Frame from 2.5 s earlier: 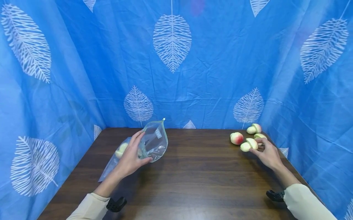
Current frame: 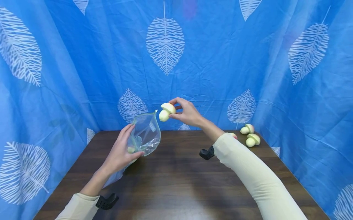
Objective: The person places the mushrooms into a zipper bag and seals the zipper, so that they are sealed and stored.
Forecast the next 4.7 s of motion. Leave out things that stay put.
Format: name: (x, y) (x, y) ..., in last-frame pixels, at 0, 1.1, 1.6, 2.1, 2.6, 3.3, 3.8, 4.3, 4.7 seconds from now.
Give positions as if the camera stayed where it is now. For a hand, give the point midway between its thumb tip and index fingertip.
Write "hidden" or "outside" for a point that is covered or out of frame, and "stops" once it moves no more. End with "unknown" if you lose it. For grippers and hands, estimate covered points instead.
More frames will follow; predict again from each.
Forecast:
cream toy mushroom with red tip: (167, 111) (140, 144) hidden hidden hidden hidden hidden hidden hidden
right hand: (169, 110) (152, 119) (158, 119) (169, 120) (186, 120) (209, 127) (228, 126) (244, 127) (256, 134)

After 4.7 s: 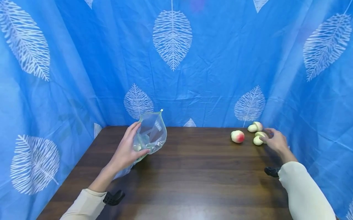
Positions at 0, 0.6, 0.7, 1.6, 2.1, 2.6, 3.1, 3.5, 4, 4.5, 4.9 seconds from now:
cream toy mushroom with red tip: (260, 139) (259, 139) (259, 139) (259, 137) (257, 129) (244, 130) (230, 129) (219, 130) (208, 127) (193, 124) (182, 122)
right hand: (265, 132) (266, 138) (266, 139) (267, 136) (264, 130) (250, 129) (235, 128) (224, 128) (211, 126) (198, 122) (187, 120)

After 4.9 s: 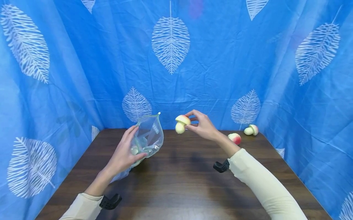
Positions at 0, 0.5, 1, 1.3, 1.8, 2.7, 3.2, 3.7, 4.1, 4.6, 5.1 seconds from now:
cream toy mushroom with red tip: (182, 123) (165, 121) (153, 127) (152, 130) (145, 146) stops
right hand: (186, 123) (168, 121) (155, 124) (154, 127) (160, 125) (192, 123) (206, 124) (216, 126) (221, 127) (227, 130) (233, 132)

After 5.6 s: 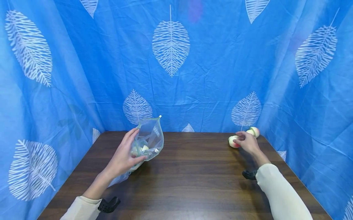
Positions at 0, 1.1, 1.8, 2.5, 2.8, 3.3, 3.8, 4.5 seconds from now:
cream toy mushroom with red cap: (234, 142) (236, 142) (239, 138) (235, 135) (232, 135) (223, 135) (214, 136) (205, 137)
right hand: (237, 137) (238, 141) (241, 137) (237, 134) (234, 133) (225, 134) (215, 137) (206, 137)

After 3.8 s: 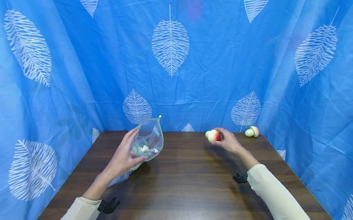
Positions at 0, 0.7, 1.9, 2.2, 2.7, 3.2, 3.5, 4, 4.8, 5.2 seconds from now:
cream toy mushroom with red cap: (213, 136) (204, 136) (188, 134) (184, 132) (177, 128) (168, 127) (162, 131) (158, 138) (149, 146) (148, 146)
right hand: (214, 137) (205, 137) (189, 134) (185, 133) (178, 130) (169, 129) (163, 132) (158, 139) (163, 139) (171, 136)

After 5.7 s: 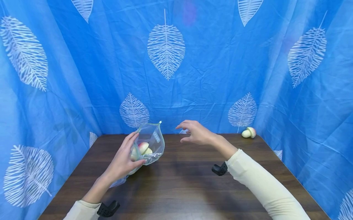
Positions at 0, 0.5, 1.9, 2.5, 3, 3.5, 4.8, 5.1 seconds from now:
cream toy mushroom with red tip: (249, 133) (249, 133) (249, 133) (249, 133) (249, 133) hidden (218, 137) (225, 135)
right hand: (179, 135) (193, 132) (228, 128) (240, 127) (255, 133) unknown

